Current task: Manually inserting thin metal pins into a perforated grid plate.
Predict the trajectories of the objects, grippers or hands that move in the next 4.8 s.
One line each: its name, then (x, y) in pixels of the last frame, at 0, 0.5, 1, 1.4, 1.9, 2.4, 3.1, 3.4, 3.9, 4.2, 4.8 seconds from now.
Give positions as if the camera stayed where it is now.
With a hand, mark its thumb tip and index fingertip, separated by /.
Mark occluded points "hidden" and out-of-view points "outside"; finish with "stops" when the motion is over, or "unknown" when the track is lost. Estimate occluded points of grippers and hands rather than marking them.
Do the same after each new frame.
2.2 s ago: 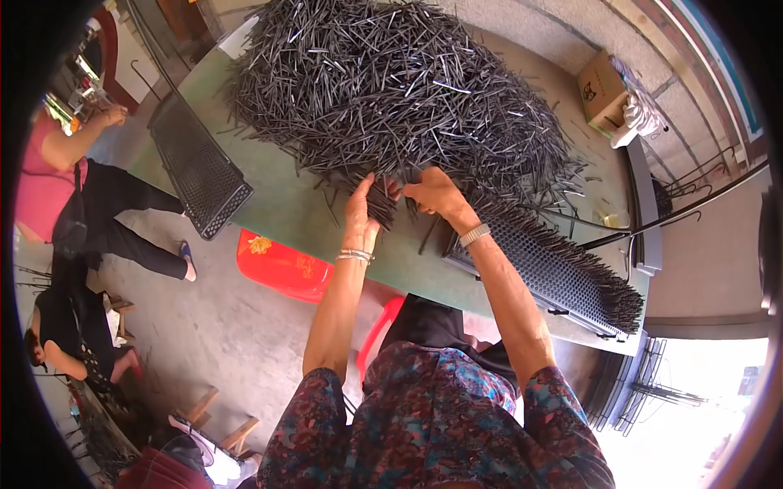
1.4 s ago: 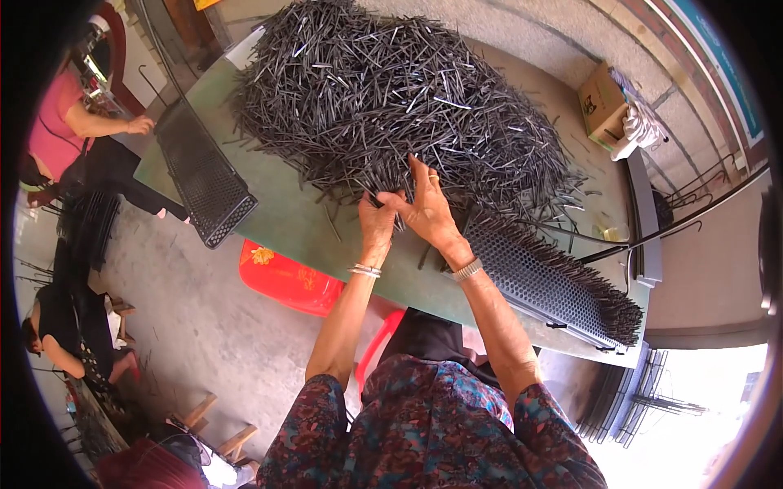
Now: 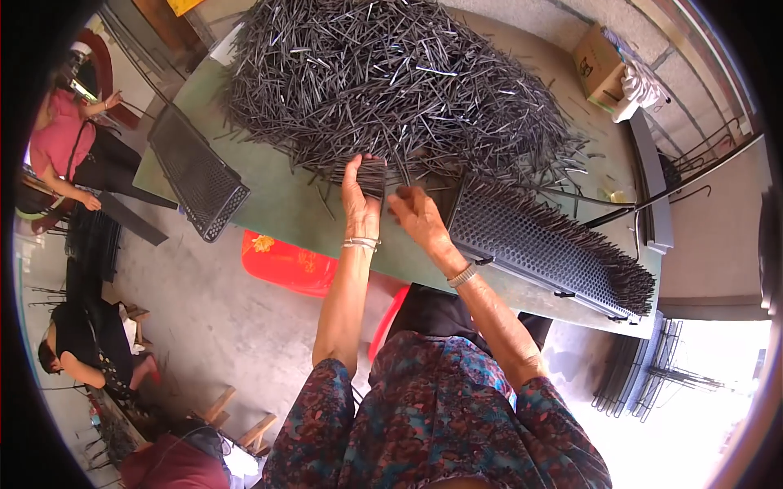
bundle of thin dark metal pins: (369, 178) (355, 177) (377, 197) (387, 200) (533, 283) (545, 294) (549, 296) (550, 297) (552, 295) (552, 294) (546, 293)
single thin metal pin: hidden (393, 208) (497, 237) (540, 268) hidden hidden hidden hidden hidden hidden hidden
left hand: (358, 155)/(362, 156) (354, 156)/(350, 150) (394, 194)/(384, 192) (393, 182)/(396, 177) (545, 278)/(548, 278) (556, 292)/(555, 301) (561, 293)/(559, 302) (566, 292)/(563, 301) (569, 295)/(567, 295) (568, 300)/(567, 297) (561, 291)/(560, 294)
right hand: (389, 195)/(395, 190) (389, 223)/(389, 230) (478, 260)/(487, 238) (521, 280)/(540, 249) (608, 265)/(611, 263) (612, 252)/(617, 253) (601, 246)/(605, 244) (594, 247)/(597, 247) (578, 284)/(574, 283) (579, 286)/(575, 283) (611, 279)/(610, 278)

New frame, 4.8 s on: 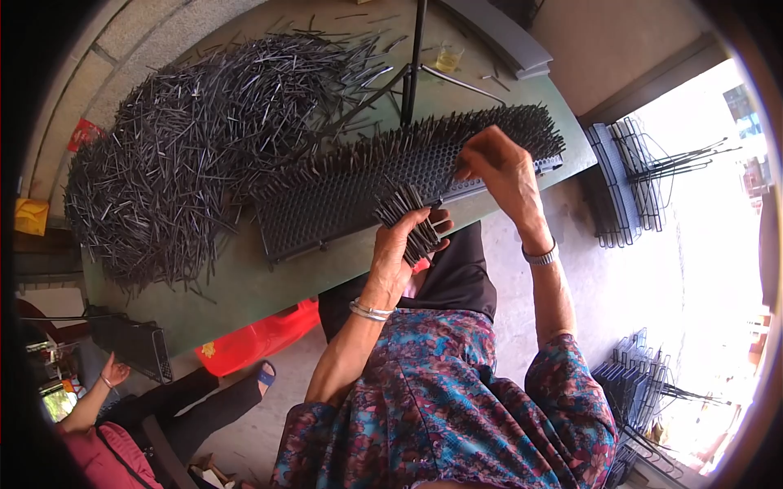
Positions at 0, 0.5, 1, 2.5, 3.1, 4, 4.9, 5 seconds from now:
bundle of thin dark metal pins: (410, 221) (416, 223) (415, 223) (414, 217) (416, 217) (417, 220) (426, 225) (426, 222)
left hand: (422, 209)/(431, 208) (428, 212)/(435, 214) (429, 211)/(433, 214) (431, 206)/(433, 209) (437, 208)/(437, 199) (436, 210)/(440, 208) (442, 213)/(444, 217) (441, 212)/(444, 216)
right hand: (467, 154)/(468, 153) (458, 117)/(462, 115) (452, 117)/(455, 115) (448, 126)/(455, 124) (436, 188)/(432, 185) (494, 155)/(493, 156) (485, 127)/(485, 124) (481, 125)/(482, 122)

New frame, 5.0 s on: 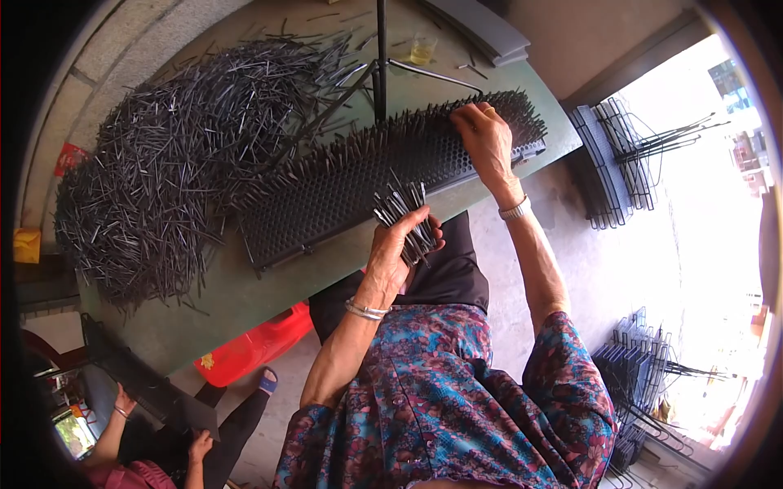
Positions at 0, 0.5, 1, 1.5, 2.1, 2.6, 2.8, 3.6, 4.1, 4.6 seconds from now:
right hand: (458, 117)/(458, 114) (448, 119)/(453, 118) (458, 116)/(464, 120) (460, 119)/(464, 115) (438, 192)/(438, 191) (488, 151)/(487, 150) (493, 126)/(496, 126) (492, 125)/(493, 125) (489, 124)/(490, 122) (466, 131)/(468, 123)

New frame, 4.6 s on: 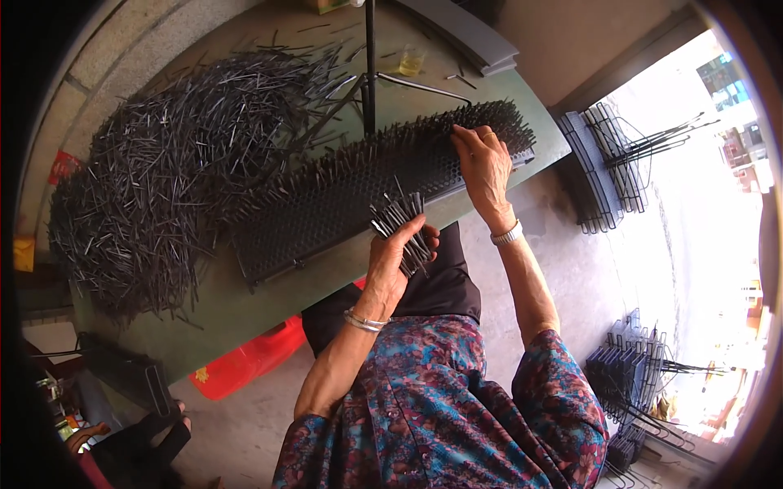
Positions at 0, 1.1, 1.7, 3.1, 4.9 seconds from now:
right hand: (455, 140)/(457, 132) (438, 195)/(435, 196) (438, 202)/(440, 203) (473, 148)/(476, 143) (507, 156)/(509, 153)

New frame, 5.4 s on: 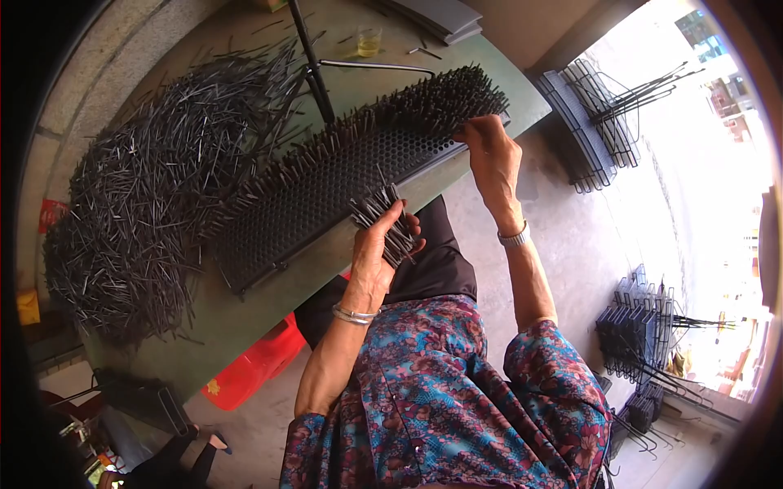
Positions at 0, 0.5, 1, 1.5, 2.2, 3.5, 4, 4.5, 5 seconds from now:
right hand: (470, 127)/(471, 124) (459, 128)/(459, 122) (416, 184)/(413, 175) (408, 190)/(409, 192) (441, 129)/(441, 126) (436, 99)/(438, 97) (421, 106)/(420, 101) (404, 145)/(400, 137) (398, 184)/(401, 187)

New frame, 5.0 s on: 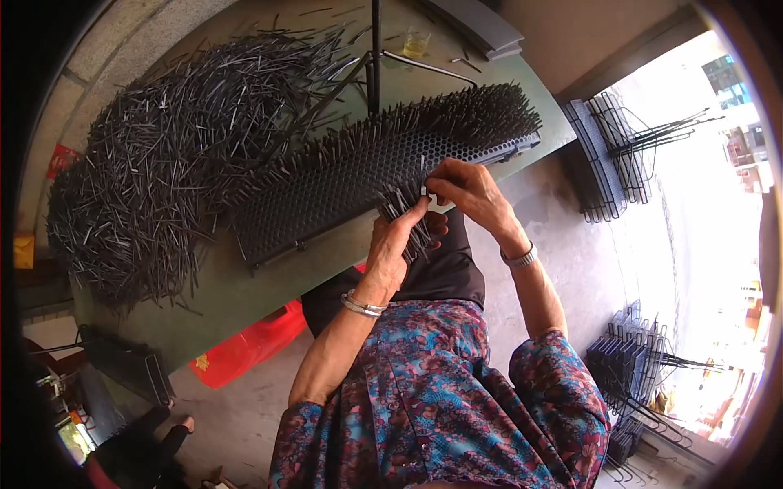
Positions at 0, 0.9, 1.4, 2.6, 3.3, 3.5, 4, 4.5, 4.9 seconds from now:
left hand: (425, 196)/(432, 201) (433, 213)/(434, 223) (420, 201)/(425, 206) (420, 198)/(426, 202) (433, 203)/(436, 202) (435, 206)/(440, 205) (441, 211)/(443, 211) (416, 202)/(423, 204) (414, 204)/(423, 202)
right hand: (432, 183)/(432, 186) (446, 172)/(441, 170) (492, 143)/(492, 141) (472, 123)/(470, 117) (435, 187)/(432, 180) (440, 187)/(437, 187) (444, 187)/(444, 189) (516, 137)/(518, 136) (507, 132)/(511, 130)

